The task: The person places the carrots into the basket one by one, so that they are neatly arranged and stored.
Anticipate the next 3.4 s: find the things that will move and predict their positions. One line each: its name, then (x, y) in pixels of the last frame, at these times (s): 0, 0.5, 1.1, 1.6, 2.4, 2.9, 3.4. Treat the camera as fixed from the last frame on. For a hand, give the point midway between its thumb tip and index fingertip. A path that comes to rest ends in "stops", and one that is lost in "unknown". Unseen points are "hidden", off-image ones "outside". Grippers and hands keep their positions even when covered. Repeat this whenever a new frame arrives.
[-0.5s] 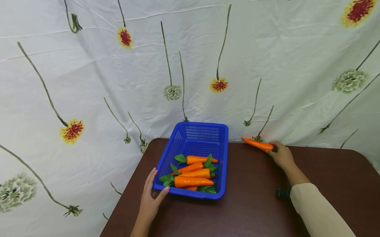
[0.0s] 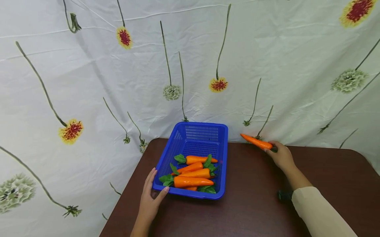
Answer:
orange toy carrot with green leaves: (259, 143) (256, 139) (246, 142) (233, 148) (212, 158) (199, 164) (192, 167)
right hand: (259, 145) (255, 142) (246, 143) (234, 150) (213, 158) (201, 164) (194, 166)

